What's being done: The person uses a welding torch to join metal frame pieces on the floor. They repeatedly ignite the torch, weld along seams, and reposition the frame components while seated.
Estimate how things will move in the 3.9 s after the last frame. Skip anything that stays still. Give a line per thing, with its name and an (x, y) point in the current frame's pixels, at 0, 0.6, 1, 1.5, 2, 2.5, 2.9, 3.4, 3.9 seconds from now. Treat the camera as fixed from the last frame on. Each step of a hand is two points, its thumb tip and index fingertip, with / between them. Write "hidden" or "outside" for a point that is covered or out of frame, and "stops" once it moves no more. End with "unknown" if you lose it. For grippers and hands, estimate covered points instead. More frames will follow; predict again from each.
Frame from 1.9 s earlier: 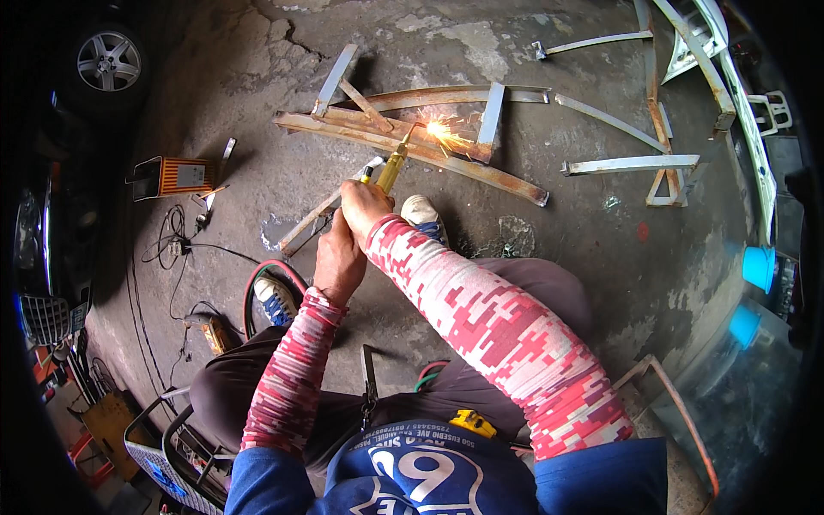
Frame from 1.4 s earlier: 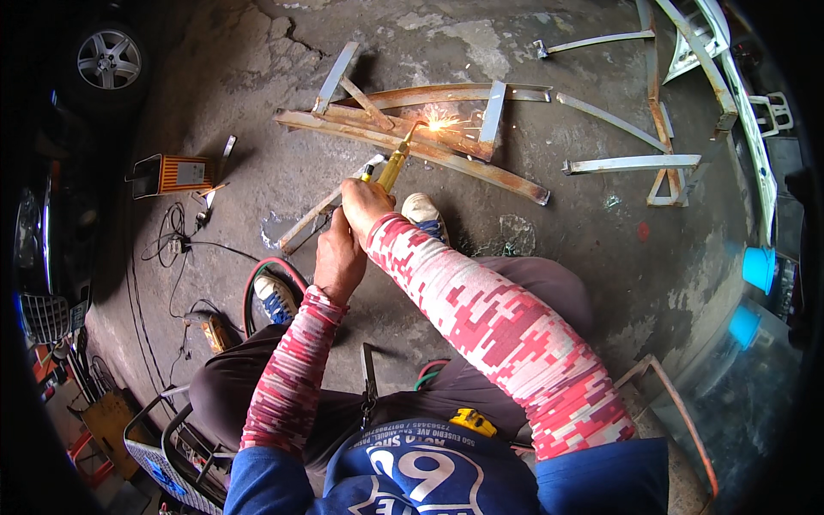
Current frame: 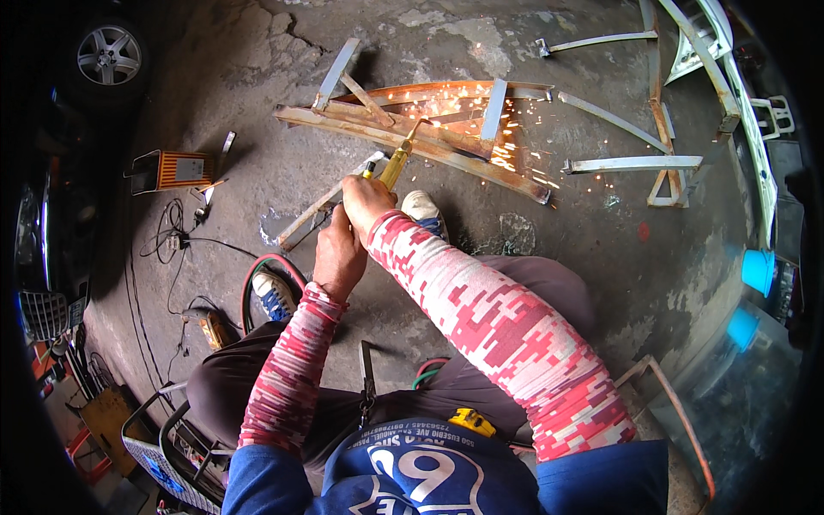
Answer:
brass gas welding torch: (393, 167) (391, 165) (369, 183) (388, 177) (264, 184) (288, 168) (290, 175) (312, 182) (299, 191)
small yellow lighter with black top: (368, 171) (375, 170) (384, 186) (404, 182) (296, 160) (312, 171) (312, 192) (342, 166) (407, 224)
left hand: (365, 218)/(353, 217) (356, 216)/(353, 211) (342, 230)/(351, 225) (354, 220)/(362, 216) (222, 226)/(242, 217) (246, 199)/(265, 198) (263, 208)/(279, 205) (281, 218)/(290, 214) (282, 220)/(295, 219)
right hand: (355, 181)/(354, 199) (359, 182)/(365, 194) (364, 191)/(368, 201) (382, 182)/(383, 196) (272, 150)/(270, 178) (290, 160)/(288, 182) (289, 187)/(290, 200) (320, 167)/(325, 180) (393, 226)/(402, 215)

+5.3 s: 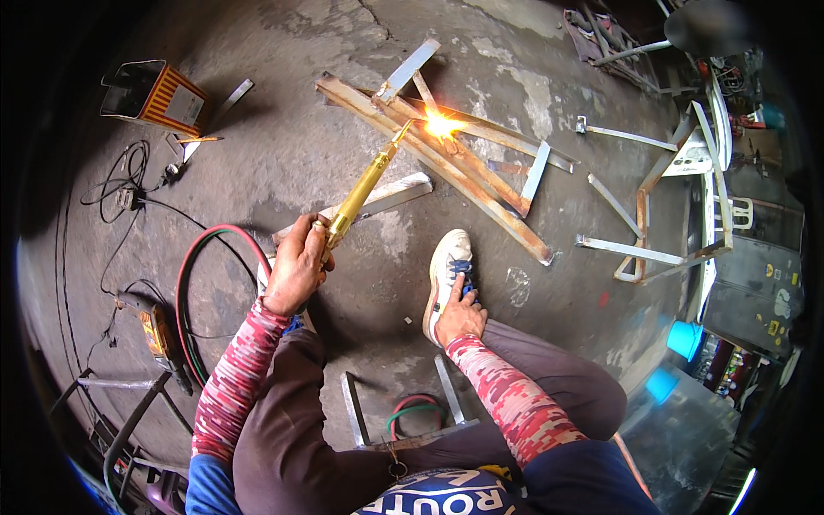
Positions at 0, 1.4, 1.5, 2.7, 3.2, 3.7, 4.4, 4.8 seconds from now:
right hand: (447, 305)/(464, 276) (359, 216)/(356, 198) stops

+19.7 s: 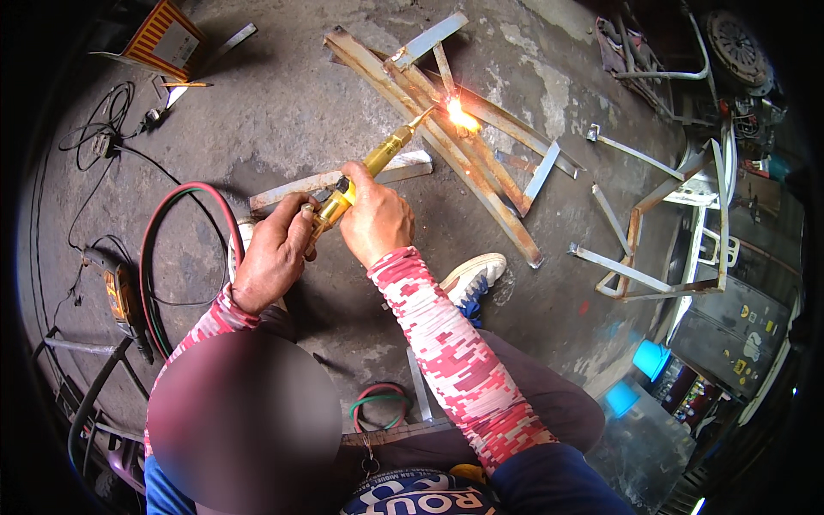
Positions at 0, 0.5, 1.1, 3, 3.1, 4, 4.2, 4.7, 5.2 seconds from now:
left hand: (308, 209)/(319, 205) (310, 207)/(318, 205) (314, 206)/(315, 217) (311, 214)/(315, 224) (312, 213)/(315, 223) (305, 212)/(315, 209) (305, 211)/(315, 207) (309, 208)/(315, 214) (309, 208)/(314, 215)

